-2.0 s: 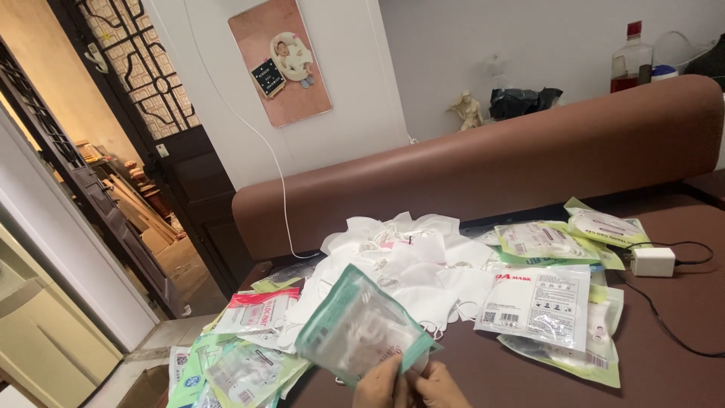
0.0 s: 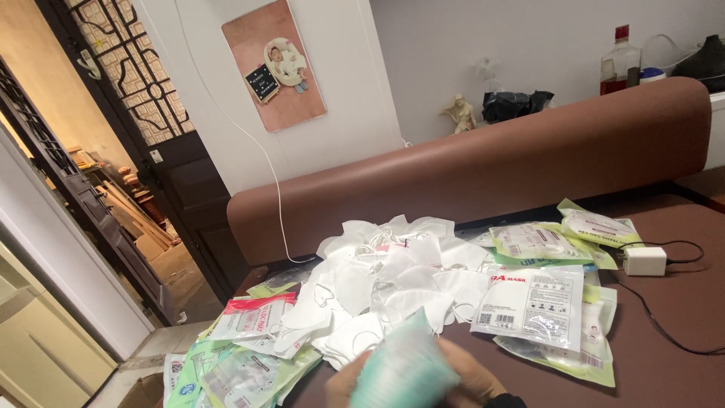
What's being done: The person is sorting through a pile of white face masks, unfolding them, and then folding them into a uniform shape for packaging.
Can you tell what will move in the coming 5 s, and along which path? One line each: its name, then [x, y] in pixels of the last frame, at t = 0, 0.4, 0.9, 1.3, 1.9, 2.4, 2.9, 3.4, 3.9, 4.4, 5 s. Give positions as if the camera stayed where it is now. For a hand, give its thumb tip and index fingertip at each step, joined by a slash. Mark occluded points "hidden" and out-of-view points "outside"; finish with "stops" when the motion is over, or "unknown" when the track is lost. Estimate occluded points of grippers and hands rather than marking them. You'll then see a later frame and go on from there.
teal mask packet: [402, 368] [391, 364] [418, 341] [455, 322] [558, 320] [524, 331] [551, 299] [622, 312] [595, 295] stops
white 9A mask packet: [530, 304] [530, 304] [538, 305] [552, 297] [637, 309] [634, 325] [655, 296] stops
lime green mask packet: [537, 244] [537, 244] [537, 244] [537, 244] [537, 244] [537, 244] [537, 244] [537, 244] [529, 243] [499, 295] [521, 333]
green and blue 9A packet: hidden hidden [552, 258] [552, 258] [552, 258] [552, 258] [552, 258] [552, 258] [552, 258] [552, 258] [521, 258]
left hand: [363, 374]/[377, 358] [312, 350]/[343, 334] [386, 325]/[385, 325] [425, 302]/[430, 307] [520, 306]/[511, 312] [482, 321]/[477, 328] [480, 296]/[486, 302] [505, 326]/[495, 312] [494, 331]/[490, 326] [449, 287]/[474, 295] [501, 334]/[466, 305]
right hand: [421, 345]/[392, 339] [409, 364]/[409, 358] [474, 340]/[479, 297] [599, 332]/[575, 296] [699, 368]/[678, 326] [701, 381]/[649, 336] [581, 363]/[594, 324] [677, 330]/[679, 306] [540, 257]/[538, 243] [518, 296]/[506, 288] [562, 274]/[540, 249]

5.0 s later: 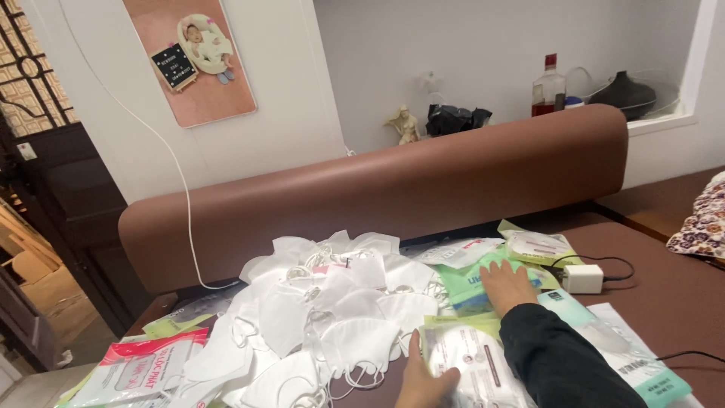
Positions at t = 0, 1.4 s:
lime green mask packet: [470, 363] [480, 399]
green and blue 9A packet: [476, 283] [467, 319]
left hand: [452, 368]/[413, 333] [411, 328]/[407, 314]
right hand: [506, 294]/[484, 268] [524, 281]/[541, 262]

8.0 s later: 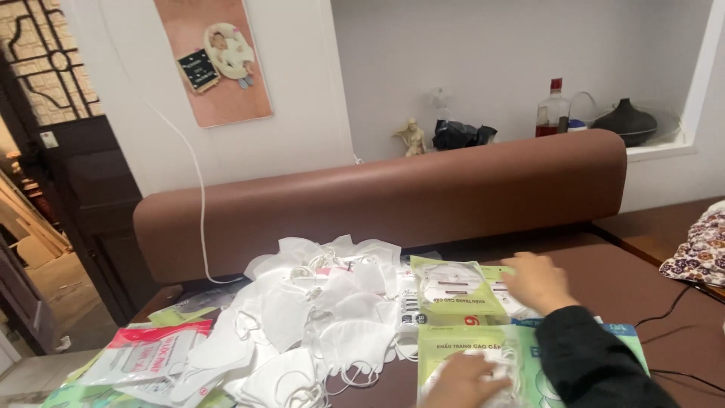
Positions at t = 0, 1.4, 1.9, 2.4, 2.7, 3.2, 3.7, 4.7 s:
teal mask packet: hidden [593, 387] [593, 387] [628, 407] [593, 303] [477, 279] [484, 276] [484, 276]
white 9A mask packet: hidden hidden [603, 343] [603, 343] [603, 343] [603, 343] [602, 376] [568, 366]
lime green mask packet: [467, 363] hidden [474, 382] [480, 382] [480, 381] [476, 371] [485, 376] [483, 376]
green and blue 9A packet: [606, 346] [582, 289] [535, 295] stops
right hand: [507, 273]/[503, 263] [627, 298]/[631, 287] [598, 306]/[621, 298] [669, 400]/[664, 399] [627, 310]/[617, 308] [498, 279]/[527, 268] outside/[572, 371] outside/[516, 377]

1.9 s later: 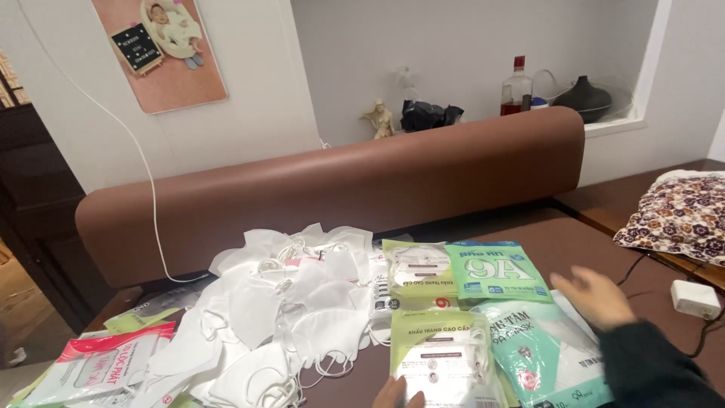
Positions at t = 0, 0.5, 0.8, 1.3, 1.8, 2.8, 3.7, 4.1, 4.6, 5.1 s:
teal mask packet: [546, 351] [579, 370] [549, 279] [445, 262] [452, 260] stops
white 9A mask packet: [572, 312] [572, 312] [572, 312] [572, 312] [556, 346] [528, 338] stops
lime green mask packet: [444, 360] [449, 360] [450, 359] [446, 350] [453, 354] [453, 354] [448, 346] stops
left hand: [422, 396]/[402, 381] outside/[423, 389] [421, 394]/[402, 377] [419, 376]/[410, 371] outside/[440, 373] [382, 383]/[387, 359] [245, 387]/[239, 378] [281, 401]/[263, 383] [247, 398]/[244, 398] [262, 329]/[263, 323]
right hand: [553, 281]/[573, 272] [613, 361]/[609, 360] [578, 283]/[569, 281] [464, 261]/[490, 250] [574, 397]/[531, 342] [505, 389]/[482, 353] [297, 302]/[333, 249] [273, 309]/[291, 265] [305, 377]/[296, 363] [325, 374]/[318, 321]

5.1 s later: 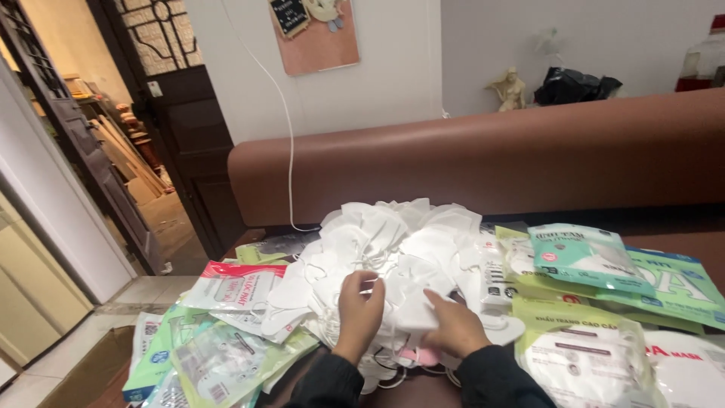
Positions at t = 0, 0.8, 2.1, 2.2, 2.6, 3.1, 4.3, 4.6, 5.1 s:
pink face mask: [421, 356] [412, 338] [571, 201] [596, 207] [628, 240] stops
stack of white face masks: [368, 289] [356, 274] [334, 264] [334, 265] [347, 278] [371, 294] [359, 289] [357, 290] [398, 297]
left hand: [379, 283]/[378, 279] [329, 270]/[338, 260] [322, 278]/[317, 262] [324, 275]/[320, 261] [328, 278]/[333, 266] [362, 271]/[369, 280] [337, 281]/[343, 268] [340, 271]/[340, 268] [366, 277]/[382, 286]
right hand: [429, 341]/[424, 289] [417, 350]/[420, 345] [516, 261]/[527, 254] [468, 280]/[475, 263] [417, 325]/[419, 321] [387, 318]/[384, 309] [426, 312]/[442, 285] [446, 272]/[439, 274] [429, 277]/[422, 276]

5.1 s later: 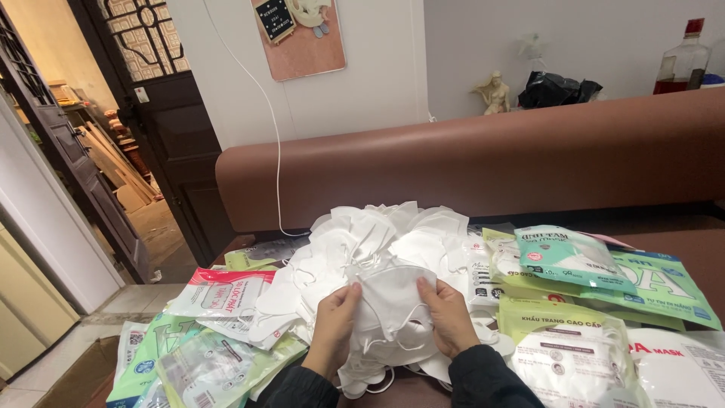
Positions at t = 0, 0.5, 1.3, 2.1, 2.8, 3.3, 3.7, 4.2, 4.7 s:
stack of white face masks: [387, 300] [369, 291] [400, 299] [391, 300] [349, 289] [382, 301] [364, 299] [364, 300] [380, 311]
white face mask: hidden [409, 322] [414, 288] [394, 300] hidden hidden hidden hidden hidden
white face mask: hidden hidden hidden hidden [414, 310] [399, 307] hidden hidden hidden
white face mask: hidden hidden hidden hidden hidden hidden [462, 306] [432, 320] [394, 323]
left hand: [355, 281]/[372, 290] [348, 282]/[362, 285] [404, 355]/[379, 275] [364, 285]/[367, 274] [321, 292]/[328, 277] [370, 287]/[373, 283] [334, 290]/[318, 266] [343, 284]/[346, 276] [369, 293]/[374, 289]
right hand: [419, 280]/[412, 279] [419, 290]/[412, 291] [425, 278]/[419, 277] [414, 276]/[411, 277] [426, 305]/[424, 305] [422, 278]/[419, 279] [446, 343]/[436, 323] [444, 291]/[442, 291] [423, 289]/[425, 285]

